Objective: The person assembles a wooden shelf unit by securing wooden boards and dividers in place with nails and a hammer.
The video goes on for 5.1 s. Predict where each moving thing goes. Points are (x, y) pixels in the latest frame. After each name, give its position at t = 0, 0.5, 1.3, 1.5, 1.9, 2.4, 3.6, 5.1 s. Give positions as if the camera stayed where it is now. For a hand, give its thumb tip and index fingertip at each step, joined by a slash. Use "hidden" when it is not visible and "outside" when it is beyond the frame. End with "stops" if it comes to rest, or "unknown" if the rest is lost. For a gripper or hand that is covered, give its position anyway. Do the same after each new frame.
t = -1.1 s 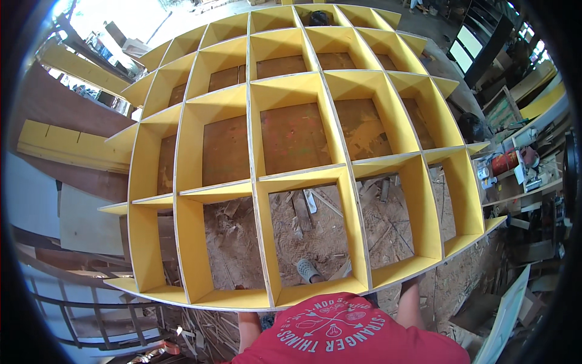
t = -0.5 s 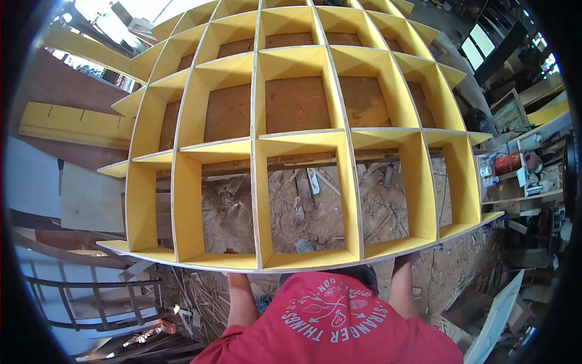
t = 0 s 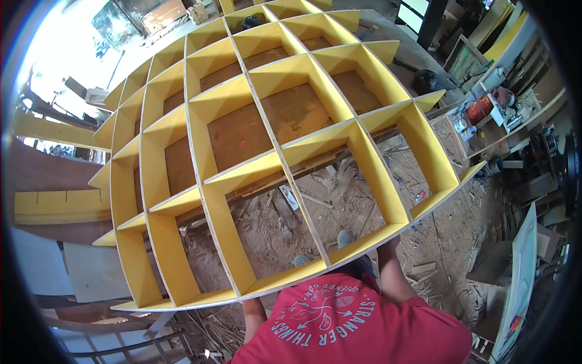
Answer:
hammer with dark handle: hidden hidden (451, 123) (434, 110) (450, 72) (420, 83) (423, 55) (347, 166)
left hand: (254, 275)/(249, 275) (249, 269)/(247, 272) (245, 300)/(243, 289) (346, 212)/(347, 218) (386, 182)/(380, 187) (404, 190)/(400, 197) (452, 154)/(452, 156) (284, 304)/(280, 295)
right hand: (396, 223)/(390, 220) (393, 218)/(387, 217) (450, 144)/(450, 149) (442, 128)/(444, 130) (455, 84)/(456, 88) (427, 85)/(426, 83) (433, 69)/(436, 69) (380, 181)/(378, 175)

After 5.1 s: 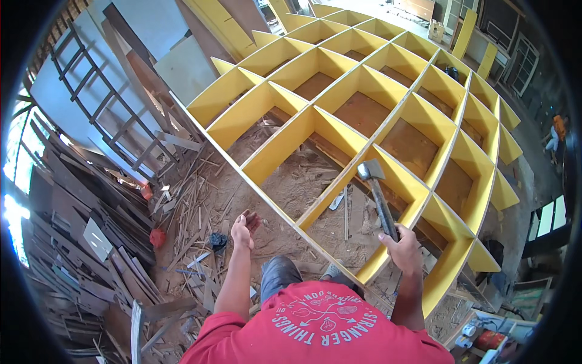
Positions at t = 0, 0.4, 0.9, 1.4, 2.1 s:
yellow wooden grid shelf unit: (385, 78) (388, 82) (395, 85) (397, 85) (404, 89)
hammer with dark handle: (380, 200) (323, 165) (314, 158) (323, 147) (333, 155)
left hand: (241, 215)/(248, 210) (260, 194)/(255, 194) (262, 202)/(261, 198) (254, 202)/(254, 200) (243, 205)/(243, 202)
right hand: (381, 236)/(387, 234) (322, 194)/(333, 197) (307, 176)/(319, 179) (320, 160)/(328, 162) (345, 165)/(354, 162)

